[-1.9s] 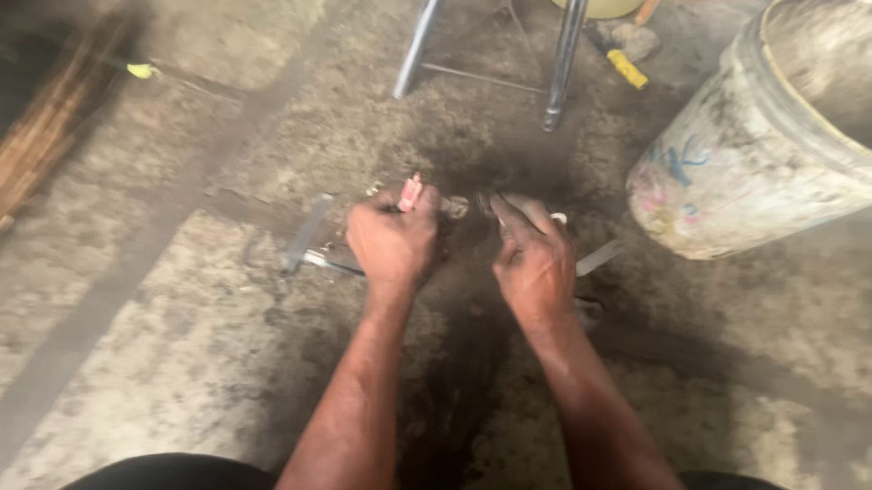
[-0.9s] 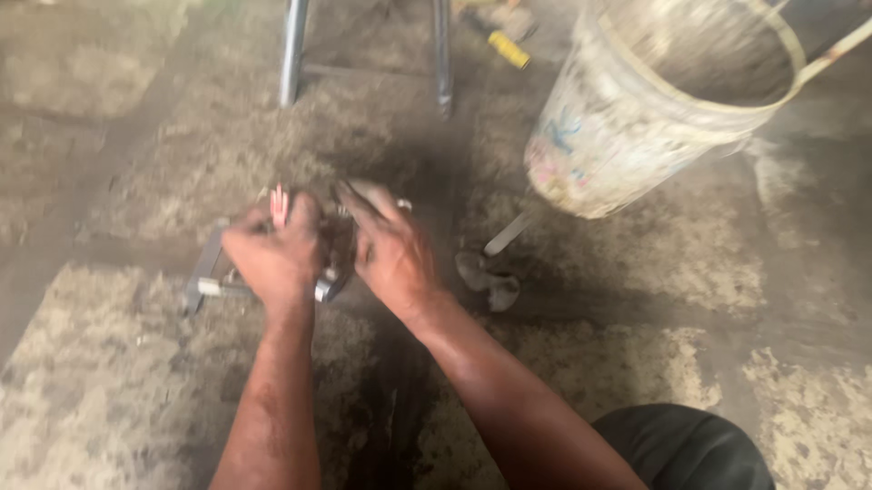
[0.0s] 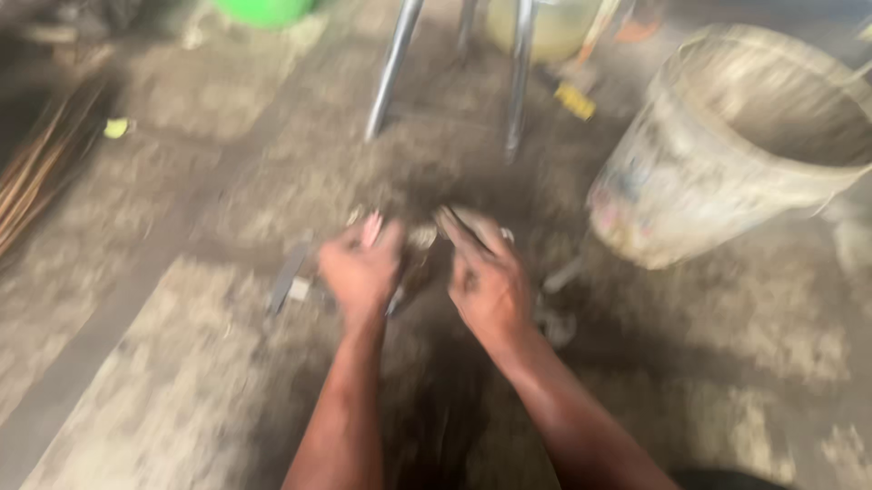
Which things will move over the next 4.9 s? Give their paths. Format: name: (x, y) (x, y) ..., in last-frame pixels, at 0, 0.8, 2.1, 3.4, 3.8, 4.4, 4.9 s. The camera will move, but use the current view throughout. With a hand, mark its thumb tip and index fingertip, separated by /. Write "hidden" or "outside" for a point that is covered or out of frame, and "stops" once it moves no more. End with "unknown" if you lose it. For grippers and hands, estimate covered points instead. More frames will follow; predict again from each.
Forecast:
folded brown sandpaper: (452, 220) (470, 275) (442, 258) (433, 251) (431, 220) (417, 224) (421, 232)
left hand: (379, 222)/(372, 242) (384, 245)/(366, 263) (394, 234)/(390, 253) (381, 229)/(381, 244) (392, 229)/(390, 242) (385, 233)/(379, 251) (377, 229)/(378, 244)
right hand: (465, 255)/(447, 221) (477, 283)/(452, 275) (458, 258)/(444, 263) (418, 256)/(421, 227) (430, 216)/(429, 206) (414, 216)/(407, 208) (425, 232)/(415, 223)

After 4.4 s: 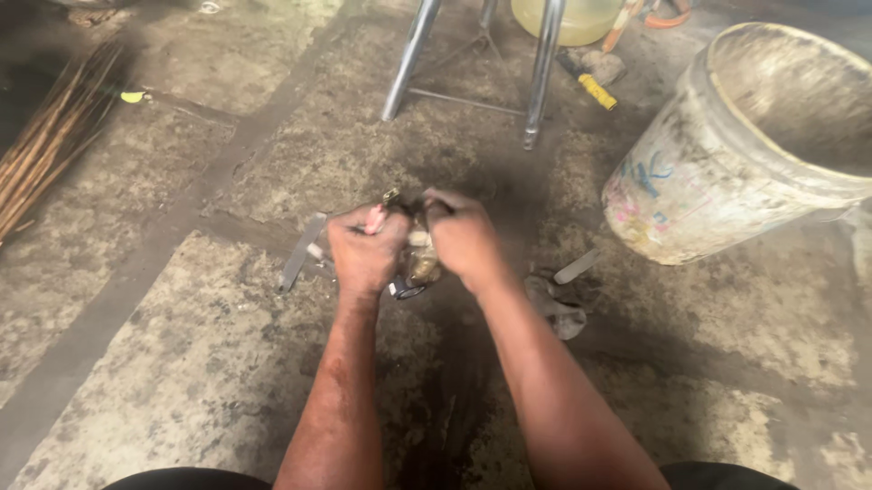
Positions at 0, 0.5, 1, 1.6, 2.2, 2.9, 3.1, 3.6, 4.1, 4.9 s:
brass valve assembly with red connector: (416, 252) (412, 248) (415, 250) (422, 252) (421, 254) (421, 253) (418, 253) (436, 257) (423, 258) (411, 246)
folded brown sandpaper: (435, 208) (439, 216) (463, 245) (460, 261) (465, 250) (457, 240) (454, 237) (471, 251) (451, 235) (441, 238)
left hand: (402, 215)/(395, 233) (395, 211)/(395, 226) (390, 208)/(376, 235) (402, 214)/(394, 233) (409, 220)/(402, 236) (408, 215)/(400, 233) (413, 218)/(404, 233) (428, 230)/(419, 242) (413, 224)/(403, 237) (396, 204)/(398, 224)
right hand: (432, 199)/(425, 192) (443, 216)/(432, 207) (473, 233)/(459, 206) (441, 249)/(431, 229) (444, 263)/(438, 241) (438, 248)/(433, 233) (436, 245)/(447, 239) (452, 238)/(449, 248) (438, 236)/(431, 235) (432, 235)/(442, 218)

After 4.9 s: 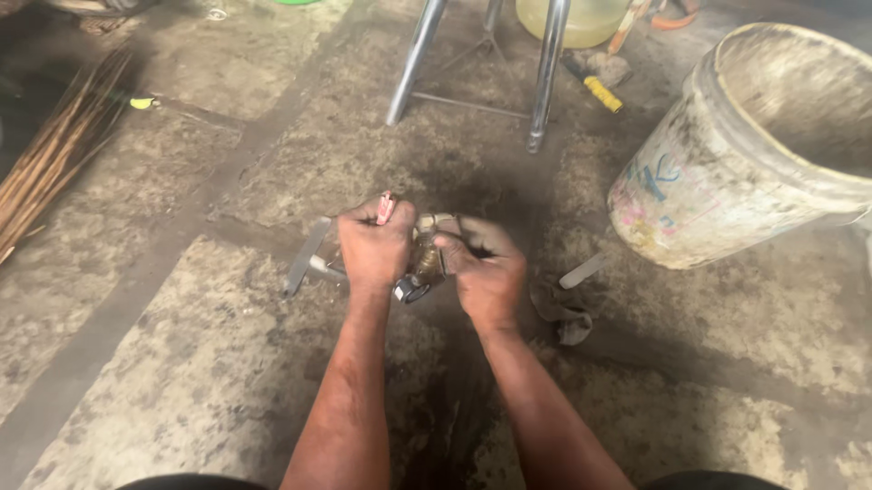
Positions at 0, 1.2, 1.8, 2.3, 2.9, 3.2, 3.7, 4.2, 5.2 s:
brass valve assembly with red connector: (420, 250) (441, 236) (432, 234) (426, 233) (430, 238) (426, 236) (418, 253) (442, 273) (449, 289)
folded brown sandpaper: (450, 242) (458, 227) (460, 232) (468, 252) (453, 238) (478, 241) (548, 284) (494, 312) (486, 324)
flat gray metal file: (582, 271) (582, 271) (582, 271) (582, 271) (582, 271) (582, 271) (582, 271) (582, 271) (476, 256)
left hand: (405, 209)/(407, 229) (437, 198)/(426, 200) (416, 198)/(414, 207) (403, 197)/(395, 203) (409, 202)/(402, 218) (406, 198)/(403, 207) (372, 182)/(390, 205) (449, 214)/(441, 243) (455, 231)/(438, 239)
right hand: (440, 239)/(451, 223) (450, 222)/(461, 201) (448, 241)/(463, 227) (457, 263)/(478, 228) (438, 246)/(464, 230) (476, 232)/(503, 227) (529, 289)/(538, 288) (499, 317)/(496, 300) (504, 268)/(490, 249)

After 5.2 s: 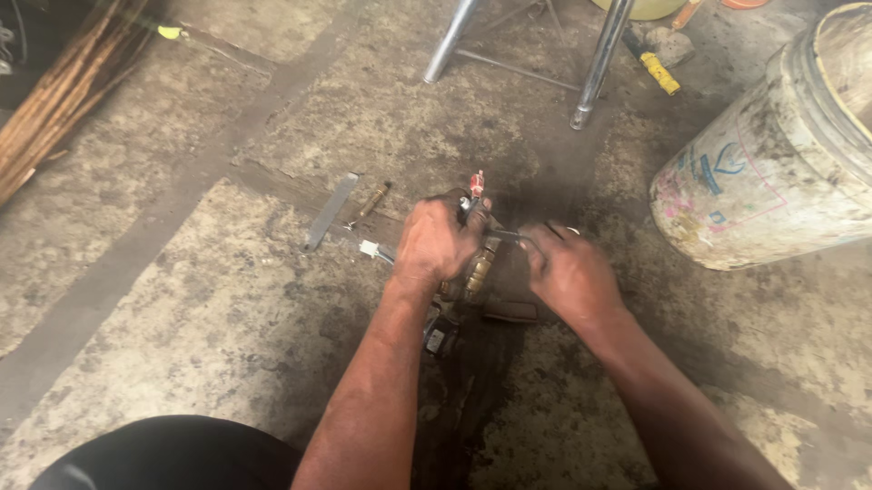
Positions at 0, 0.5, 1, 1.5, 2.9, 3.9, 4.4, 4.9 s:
flat gray metal file: (512, 237) (502, 242) (500, 235) (499, 235) (503, 234) (497, 233) (497, 226) (496, 241)
left hand: (485, 206)/(463, 214) (481, 208)/(468, 207) (485, 212)/(466, 211) (478, 202)/(464, 205) (471, 205)/(460, 209) (465, 200)/(453, 206) (468, 199)/(458, 207) (475, 202)/(461, 209)
right hand: (532, 253)/(519, 230) (521, 259)/(515, 247) (521, 259)/(516, 246) (508, 249)/(510, 243) (505, 241)/(507, 236) (504, 244)/(508, 240) (507, 236)/(508, 238) (501, 253)/(498, 243)

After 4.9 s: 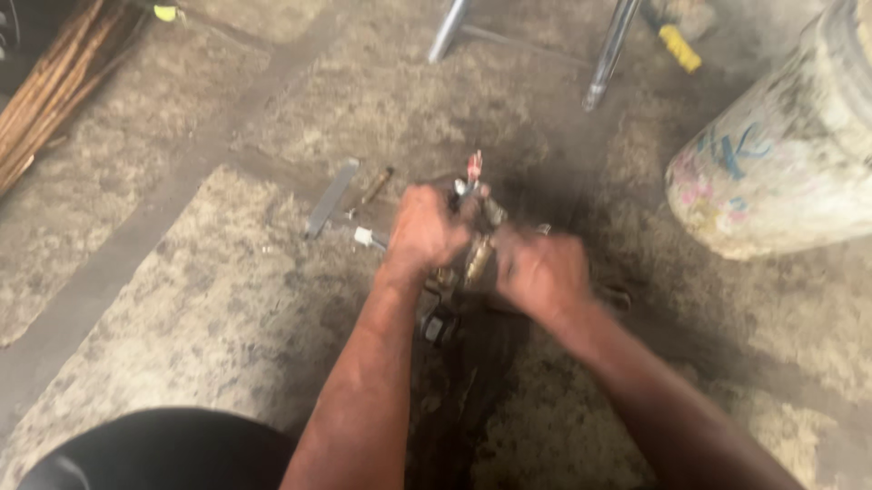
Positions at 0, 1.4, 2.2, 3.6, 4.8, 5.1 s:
flat gray metal file: (501, 235) (509, 220) (514, 218) (511, 230) (633, 232) (633, 232)
dirty gray rag: (613, 295) (613, 295) (613, 295) (613, 295) (535, 246) (550, 228)
right hand: (510, 246)/(507, 235) (510, 227)/(513, 226) (515, 232)/(521, 231) (520, 235)/(520, 230) (546, 259)/(523, 234) (557, 233)/(557, 214)

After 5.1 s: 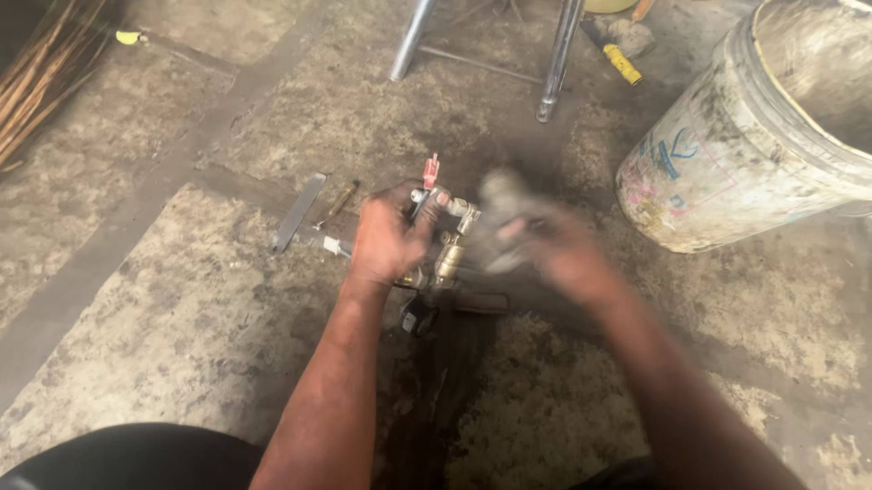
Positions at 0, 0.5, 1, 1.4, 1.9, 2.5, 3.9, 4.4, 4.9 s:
brass valve assembly with red connector: (441, 252) (448, 248) (434, 260) (430, 249) (397, 252) (452, 253) (449, 257) (447, 257) (419, 260)
flat gray metal file: (575, 221) (575, 221) (575, 221) (575, 221) (554, 207) (421, 221) (441, 218) (440, 226) (494, 204)
dirty gray rag: (501, 222) (531, 230) (479, 225) (560, 266) (549, 280) stops
left hand: (446, 196)/(434, 190) (447, 188)/(439, 197) (431, 187)/(426, 200) (410, 179)/(411, 188) (381, 174)/(383, 211) (454, 175)/(438, 214) (460, 181)/(438, 209) (456, 175)/(445, 210) (423, 186)/(418, 215)
right hand: (519, 230)/(519, 213) (524, 225)/(511, 231) (482, 259)/(457, 226) (550, 268)/(542, 236) (570, 222)/(570, 208) (492, 245)/(516, 244) (473, 250)/(499, 252) (469, 262)/(488, 256) (516, 224)/(513, 236)

